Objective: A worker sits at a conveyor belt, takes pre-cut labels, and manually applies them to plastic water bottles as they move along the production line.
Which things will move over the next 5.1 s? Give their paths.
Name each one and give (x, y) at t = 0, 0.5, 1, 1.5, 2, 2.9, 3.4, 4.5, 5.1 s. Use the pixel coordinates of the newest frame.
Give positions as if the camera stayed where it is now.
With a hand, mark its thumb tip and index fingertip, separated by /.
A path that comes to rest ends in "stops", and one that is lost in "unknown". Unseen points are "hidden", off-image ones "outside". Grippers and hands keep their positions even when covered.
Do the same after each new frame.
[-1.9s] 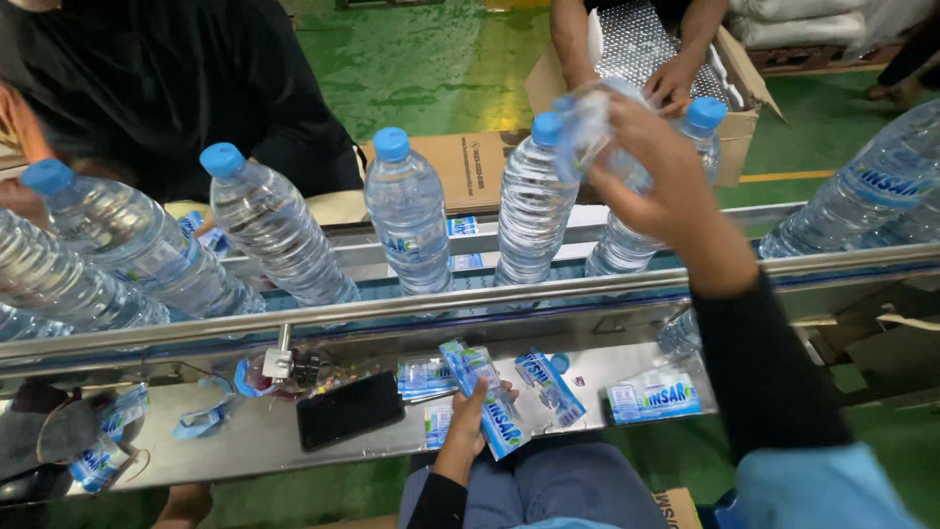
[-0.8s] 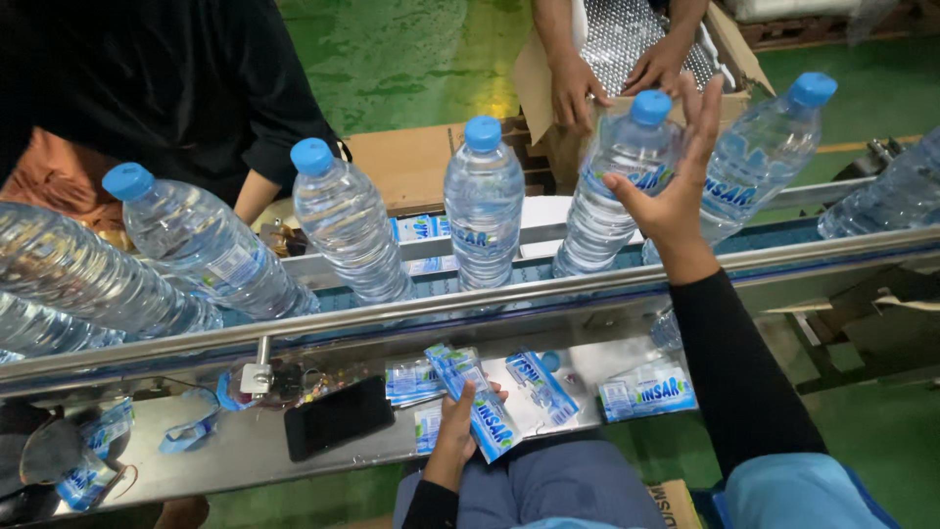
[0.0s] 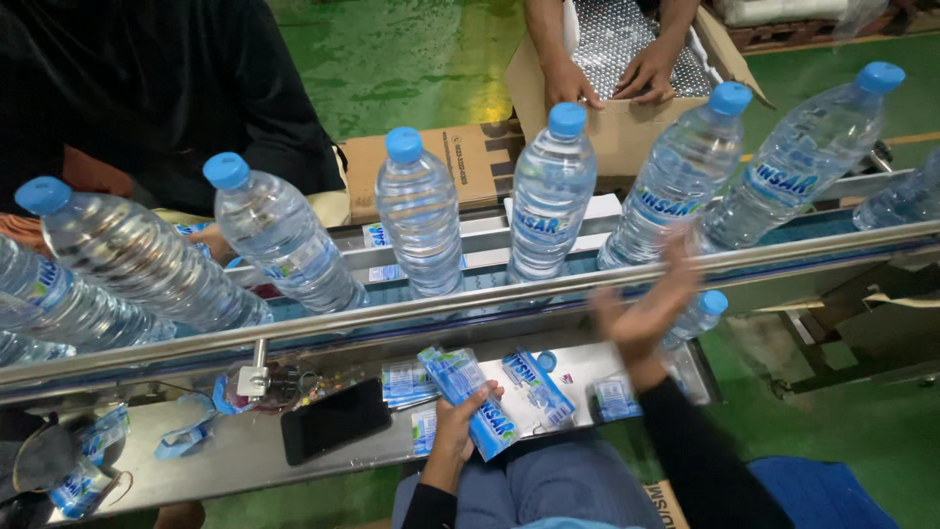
blue plastic sleeve label: hidden (487, 381) (530, 166) (523, 150) (586, 213) (671, 218) stops
blue plastic sleeve label: hidden hidden hidden hidden hidden (499, 385) (442, 105) (504, 249) (676, 263)
right hand: (595, 301)/(675, 269) (509, 367)/(509, 365) (567, 195)/(569, 173) (544, 162)/(565, 80) (580, 222)/(678, 145) (522, 355)/(522, 357) (528, 119)/(515, 130) (544, 233)/(648, 148) (495, 391)/(530, 336)

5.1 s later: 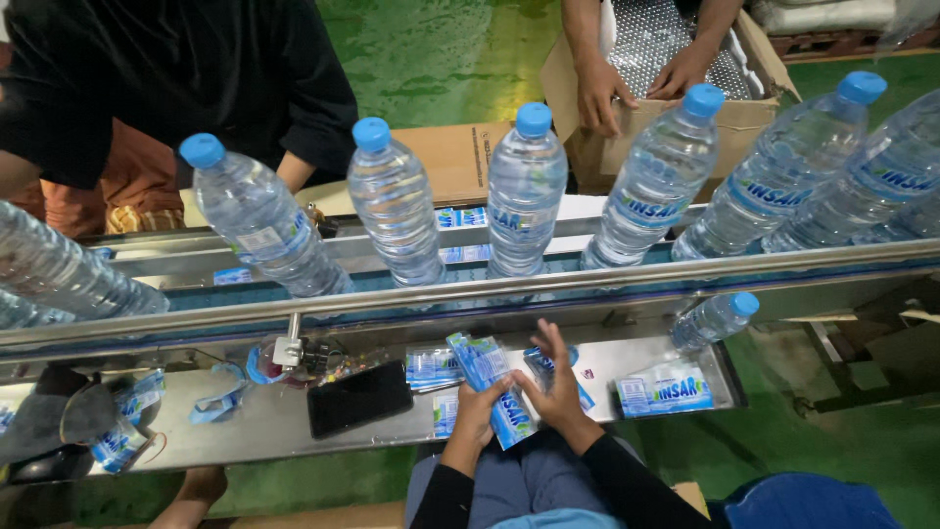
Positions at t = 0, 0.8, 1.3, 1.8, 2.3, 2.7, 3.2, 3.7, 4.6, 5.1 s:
blue plastic sleeve label: hidden (529, 322) (540, 91) (505, 114) (591, 122) (702, 53) (718, 104) (760, 180) (895, 174) (895, 174)
left hand: (513, 380)/(505, 373) (501, 372)/(501, 372) (501, 375)/(511, 378) (502, 375)/(513, 379) (501, 376)/(509, 378) (499, 376)/(509, 381) (496, 376)/(507, 381) (492, 377)/(501, 380) (508, 382)/(510, 373) (506, 378)/(505, 371)
right hand: (515, 379)/(553, 327) (561, 305)/(561, 314) (580, 114)/(584, 105) (535, 134)/(538, 103) (631, 91)/(636, 89) (730, 66)/(740, 76) (693, 121)/(746, 33) (703, 196)/(831, 129) (498, 383)/(505, 342) (499, 393)/(502, 347)

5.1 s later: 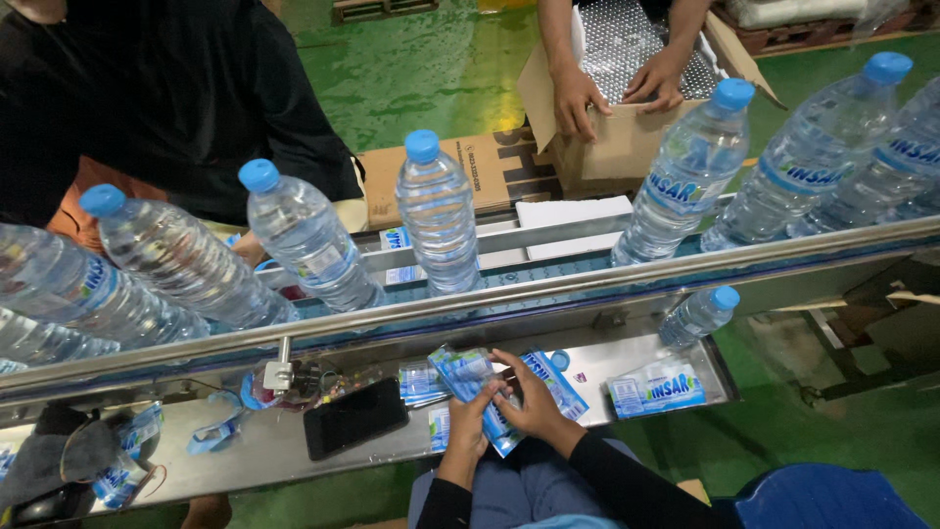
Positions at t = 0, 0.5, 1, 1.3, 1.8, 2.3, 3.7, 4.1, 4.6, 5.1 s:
stack of blue bottle labels: (476, 398) (476, 399) (479, 396) (480, 395) (484, 396) (481, 397) (482, 393) (484, 398) (497, 403) (479, 400)
blue plastic sleeve label: hidden hidden (507, 368) (610, 137) (586, 145) (623, 195) (759, 165) stops
blue plastic sleeve label: hidden hidden hidden hidden hidden hidden hidden hidden (521, 355) (647, 95)
left hand: (500, 386)/(499, 380) (500, 384)/(495, 378) (488, 380)/(489, 377) (485, 381)/(497, 380) (487, 382)/(501, 382) (486, 383)/(499, 384) (506, 389)/(504, 380) (511, 385)/(504, 382) (513, 386)/(505, 383) (479, 383)/(489, 378)
right hand: (493, 402)/(493, 356) (497, 389)/(493, 376) (533, 352)/(535, 352) (634, 191)/(652, 153) (600, 142)/(610, 77) (633, 201)/(711, 101) (915, 115)/outside (512, 391)/(517, 353) (542, 347)/(545, 350) (668, 111)/(680, 96)

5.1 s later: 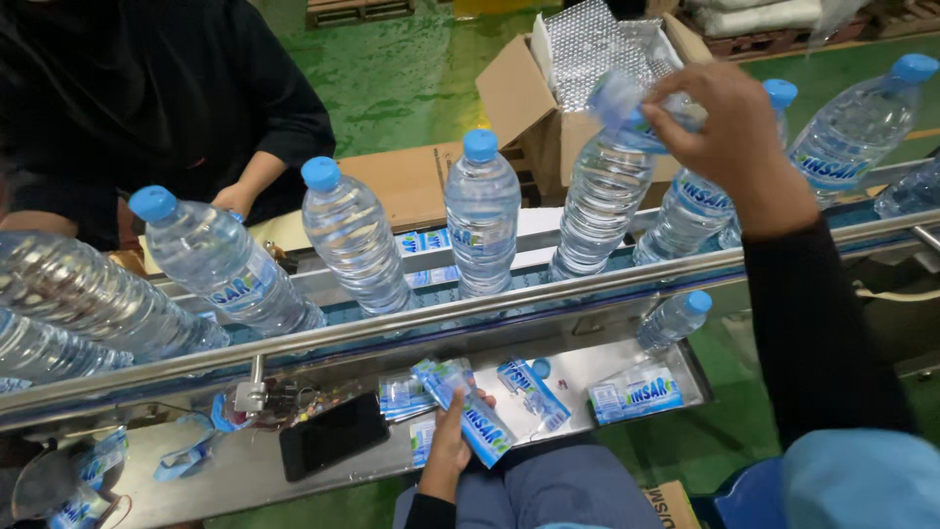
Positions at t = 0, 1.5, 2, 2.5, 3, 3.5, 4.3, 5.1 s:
blue plastic sleeve label: (634, 112) (736, 193) (736, 193) (736, 193) (736, 193) (736, 193) hidden hidden
blue plastic sleeve label: hidden hidden (476, 390) (572, 123) (607, 178) (657, 167) (696, 202) (696, 202)
left hand: (463, 393)/(474, 387) (480, 406)/(485, 404) (464, 395)/(461, 386) (456, 404)/(477, 395) (458, 405)/(477, 395) (455, 403)/(476, 395) (477, 407)/(475, 397) (463, 402)/(482, 392)
right hand: (645, 120)/(656, 106) (681, 271)/(743, 232) (493, 379)/(496, 376) (607, 151)/(611, 143) (605, 177)/(648, 97) (652, 156)/(758, 80) (533, 386)/(557, 332) (561, 305)/(558, 294)

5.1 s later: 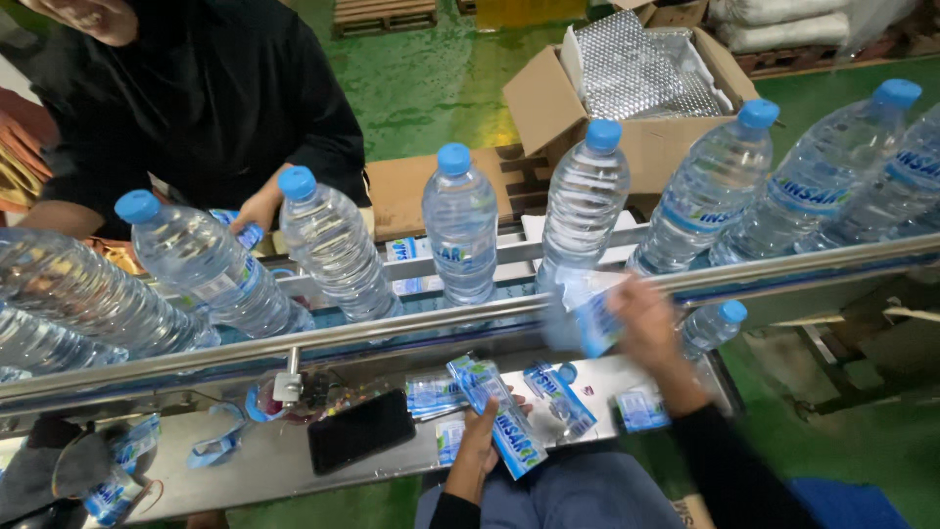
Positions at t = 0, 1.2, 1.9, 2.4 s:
blue plastic sleeve label: (587, 312) (708, 179) (749, 205) (780, 204)
right hand: (608, 305)/(604, 294) (703, 188)/(794, 106) (736, 199)/(864, 138) (647, 347)/(679, 294)

